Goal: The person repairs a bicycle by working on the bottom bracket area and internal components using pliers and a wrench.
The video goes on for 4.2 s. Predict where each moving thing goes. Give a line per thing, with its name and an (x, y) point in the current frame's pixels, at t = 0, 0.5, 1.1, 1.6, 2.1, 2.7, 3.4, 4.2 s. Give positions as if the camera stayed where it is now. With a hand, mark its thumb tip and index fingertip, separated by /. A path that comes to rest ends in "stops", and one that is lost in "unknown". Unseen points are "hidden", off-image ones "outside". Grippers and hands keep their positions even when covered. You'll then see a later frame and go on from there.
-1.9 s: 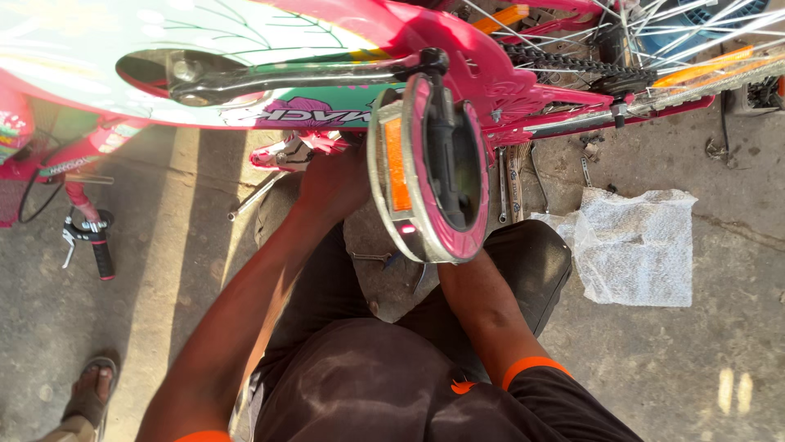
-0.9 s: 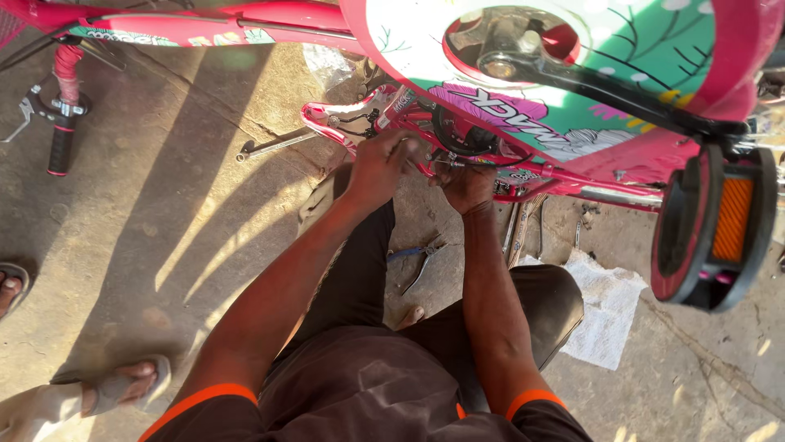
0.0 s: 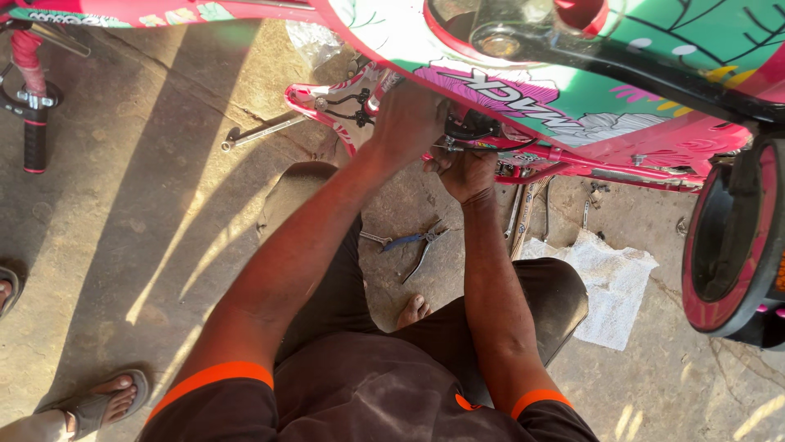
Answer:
black brake caliper with cable: (459, 141) (459, 149) (459, 148) (458, 153) (460, 151) (454, 153) stops
left hand: (443, 100)/(443, 98) (453, 100)/(454, 92) (456, 103)/(451, 97) (456, 105)/(455, 98) (460, 99)/(449, 92) (442, 101)/(435, 91) stops
right hand: (478, 129)/(448, 129) (481, 133)/(447, 129) (478, 136)/(448, 133) (478, 138)/(450, 136) (477, 138)/(453, 131) (488, 146)/(463, 139) (471, 141)/(449, 137) (478, 136)/(447, 130)

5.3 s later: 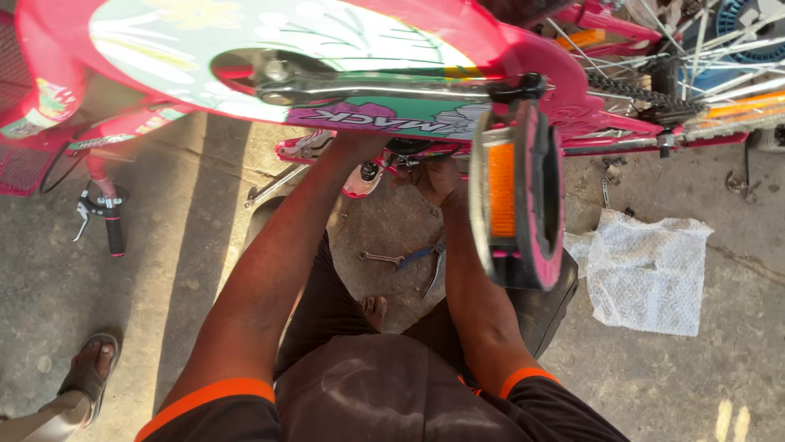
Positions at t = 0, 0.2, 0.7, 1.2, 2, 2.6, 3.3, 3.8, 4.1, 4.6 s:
left hand: (400, 125)/(397, 120) (405, 128)/(410, 115) (407, 121)/(407, 112) (408, 118)/(405, 109) (400, 122)/(392, 120) (401, 116)/(398, 113) (405, 135)/(396, 123) (420, 124)/(407, 119) (410, 129)/(400, 122) (422, 126)/(407, 118)

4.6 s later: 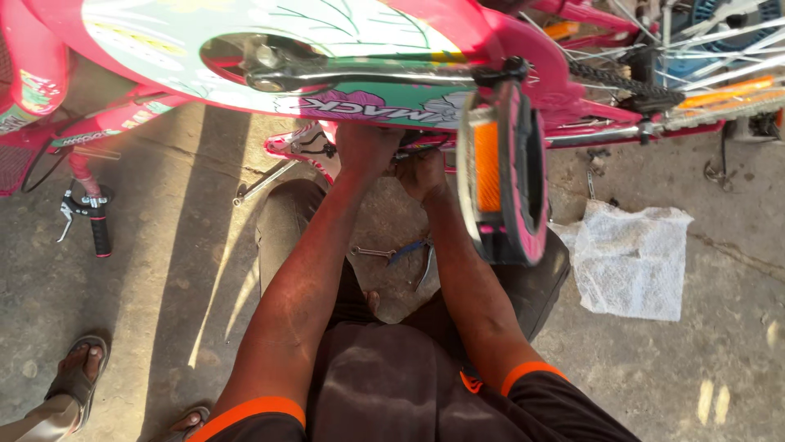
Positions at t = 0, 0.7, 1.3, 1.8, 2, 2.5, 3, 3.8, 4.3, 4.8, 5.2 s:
black brake caliper with cable: hidden (403, 148) (407, 149) (403, 149) (404, 145) (405, 150) (397, 147) hidden hidden hidden (378, 139)
left hand: (402, 117)/(387, 109) (380, 116)/(377, 114) (385, 109)/(381, 106) (371, 135)/(369, 114) (377, 136)/(374, 112) (390, 152)/(388, 115) (383, 126)/(381, 115) (390, 139)/(390, 136) (388, 143)/(389, 135) (400, 161)/(400, 157) (327, 220)/(329, 197)
right hand: (416, 134)/(394, 130) (412, 129)/(389, 131) (416, 130)/(395, 131) (418, 131)/(393, 133) (414, 135)/(395, 126) (414, 136)/(399, 127) (427, 141)/(416, 131) (406, 178)/(404, 169) (405, 170)/(389, 163) (406, 179)/(399, 170) (378, 160)/(359, 137)

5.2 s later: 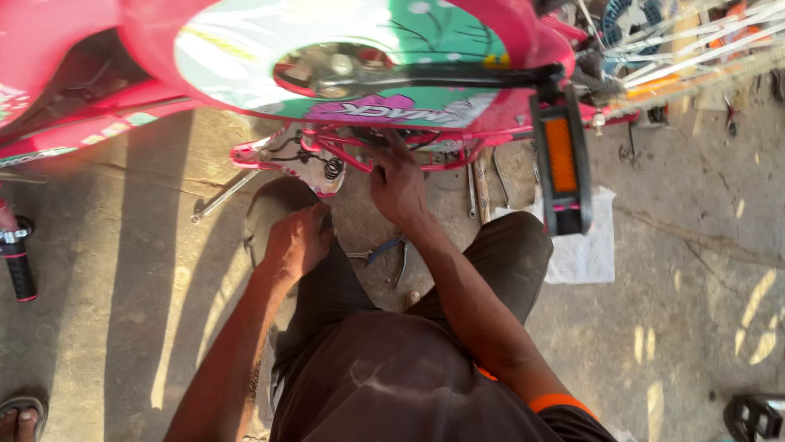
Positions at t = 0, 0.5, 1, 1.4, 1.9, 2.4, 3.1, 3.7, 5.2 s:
small metal nut: hidden hidden hidden hidden hidden hidden (345, 220) (335, 158) hidden
black brake caliper with cable: (381, 142) (357, 146) (382, 148) (387, 152) (393, 161) (386, 155) (373, 154) (381, 128) (370, 151)
left hand: (330, 227)/(328, 204) (327, 200)/(333, 184) (269, 186)/(261, 179) (342, 220)/(337, 203) (412, 293)/(410, 293) (410, 277)/(411, 276) (340, 227)/(347, 211) (336, 158)/(341, 159) (366, 105)/(367, 100)
right hand: (381, 163)/(363, 141) (360, 154)/(342, 126) (380, 158)/(363, 131) (384, 160)/(366, 138) (389, 169)/(378, 153) (381, 165)/(369, 148) (373, 162)/(356, 148) (390, 140)/(372, 130) (377, 156)/(353, 145)

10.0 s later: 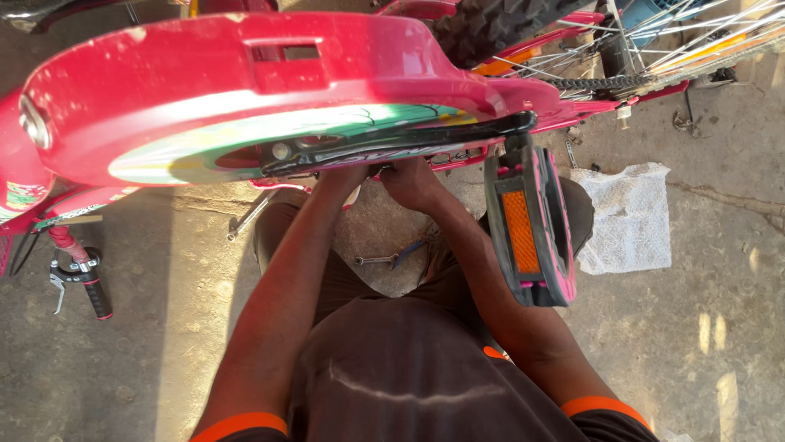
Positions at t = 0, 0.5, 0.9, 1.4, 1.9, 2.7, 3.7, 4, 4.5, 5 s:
left hand: (378, 134)/(375, 128) (376, 134)/(372, 124) (374, 132)/(371, 125) (371, 131)/(370, 126) (377, 137)/(375, 135) (374, 153)/(371, 138) (373, 156)/(370, 150) (373, 152)/(373, 150) (369, 147)/(372, 142) (360, 149)/(361, 149)
right hand: (385, 169)/(369, 161) (390, 168)/(373, 164) (388, 168)/(375, 168) (389, 168)/(377, 166) (389, 168)/(377, 165) (388, 178)/(384, 174) (382, 172)/(375, 166) (380, 170)/(373, 163) (380, 168)/(375, 166) (379, 169)/(377, 170)

